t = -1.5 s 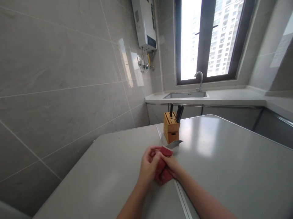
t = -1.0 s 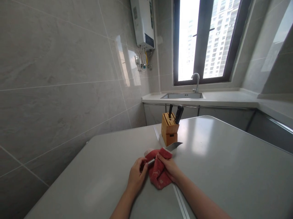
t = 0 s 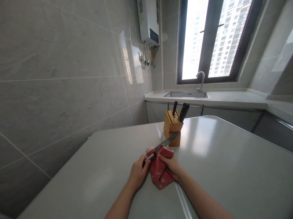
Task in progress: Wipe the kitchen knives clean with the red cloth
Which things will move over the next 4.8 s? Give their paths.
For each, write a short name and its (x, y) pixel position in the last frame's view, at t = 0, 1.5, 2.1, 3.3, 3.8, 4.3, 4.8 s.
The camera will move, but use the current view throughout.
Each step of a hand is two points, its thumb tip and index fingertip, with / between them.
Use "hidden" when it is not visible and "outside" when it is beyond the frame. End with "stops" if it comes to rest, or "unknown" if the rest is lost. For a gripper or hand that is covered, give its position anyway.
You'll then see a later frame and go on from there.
black-handled kitchen knife: (160, 147) (168, 150) (161, 148) (167, 150) (167, 150) stops

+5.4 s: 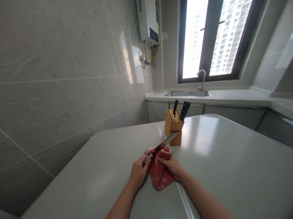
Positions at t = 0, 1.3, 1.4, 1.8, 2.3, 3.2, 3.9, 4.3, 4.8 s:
black-handled kitchen knife: (160, 147) (168, 149) (168, 149) (164, 148) (159, 147) (167, 150) (166, 150) (166, 150) (155, 144)
left hand: (150, 159)/(152, 161) (152, 161)/(154, 163) (152, 162)/(154, 163) (151, 161)/(153, 162) (150, 159)/(152, 161) (155, 164)/(154, 165) (154, 163)/(154, 164) (153, 162)/(154, 163) (148, 157)/(148, 162)

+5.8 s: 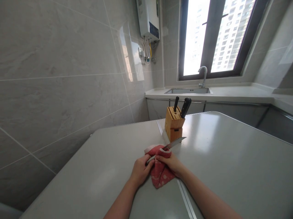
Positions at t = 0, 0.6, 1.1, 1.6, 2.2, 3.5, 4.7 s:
black-handled kitchen knife: (167, 148) (167, 148) (165, 146) (161, 146) (168, 147) (163, 145) (166, 148)

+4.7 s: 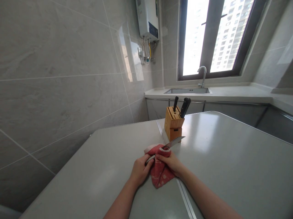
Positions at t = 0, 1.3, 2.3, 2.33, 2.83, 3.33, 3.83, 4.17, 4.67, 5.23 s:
left hand: (153, 159)/(155, 161) (152, 157)/(153, 159) (146, 153)/(145, 161) (146, 153)/(145, 161) (148, 155)/(150, 161) (152, 158)/(153, 165) (148, 153)/(149, 166) (148, 153)/(148, 165) (148, 154)/(149, 168) (148, 154)/(150, 163)

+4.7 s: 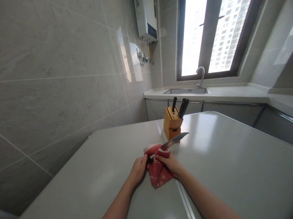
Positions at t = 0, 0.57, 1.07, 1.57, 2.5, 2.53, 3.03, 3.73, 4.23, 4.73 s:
left hand: (147, 154)/(149, 168) (148, 155)/(149, 164) (150, 157)/(149, 162) (154, 165)/(149, 169) (151, 158)/(151, 167) (151, 158)/(151, 167) (152, 159)/(150, 167) (154, 162)/(148, 166) (154, 162)/(147, 166) (153, 164)/(145, 167)

